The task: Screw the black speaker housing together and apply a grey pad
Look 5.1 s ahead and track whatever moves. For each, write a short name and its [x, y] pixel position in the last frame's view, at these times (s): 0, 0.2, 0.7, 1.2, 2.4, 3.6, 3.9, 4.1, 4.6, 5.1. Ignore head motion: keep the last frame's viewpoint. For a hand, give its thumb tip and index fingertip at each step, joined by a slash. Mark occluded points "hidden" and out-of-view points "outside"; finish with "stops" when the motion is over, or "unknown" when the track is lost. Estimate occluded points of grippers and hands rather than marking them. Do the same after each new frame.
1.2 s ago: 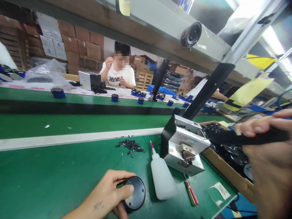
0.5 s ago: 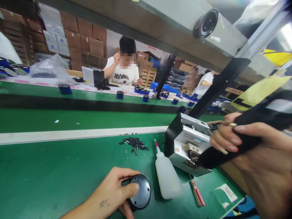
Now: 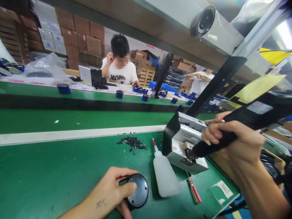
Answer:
black electric screwdriver: [240, 123] [235, 130] [191, 148] [179, 153] hidden [167, 135] [255, 143] [236, 125] [212, 163] [175, 179]
round black speaker housing: [137, 190] [136, 191] [137, 193] [136, 193] [138, 191] [136, 197] [136, 193] [135, 193] [133, 195] [134, 197]
left hand: [139, 184]/[137, 175] [140, 185]/[137, 176] [139, 188]/[144, 188] [138, 190]/[142, 186] [142, 185]/[141, 175] [139, 191]/[136, 188] [139, 190]/[143, 183] [141, 190]/[143, 179] [136, 194]/[142, 189] [137, 195]/[141, 193]
right hand: [218, 126]/[221, 122] [221, 128]/[218, 122] [182, 155]/[176, 144] [162, 163]/[163, 152] unknown

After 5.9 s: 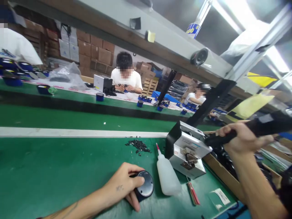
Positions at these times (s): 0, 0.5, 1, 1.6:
black electric screwdriver: [219, 140] [235, 136] [222, 133] [214, 134]

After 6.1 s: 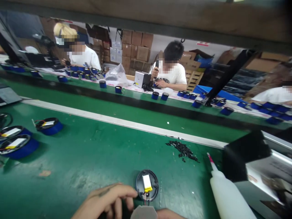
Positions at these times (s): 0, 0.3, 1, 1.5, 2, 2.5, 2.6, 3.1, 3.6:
open blue-black speaker housing with battery: hidden [144, 185] [128, 178] [128, 178] [128, 176] [140, 182] [139, 182] [138, 182] [143, 184]
flat grey pad: hidden [128, 185] [123, 157] [123, 157] [125, 155] [133, 163] [133, 162] [134, 164] [135, 171]

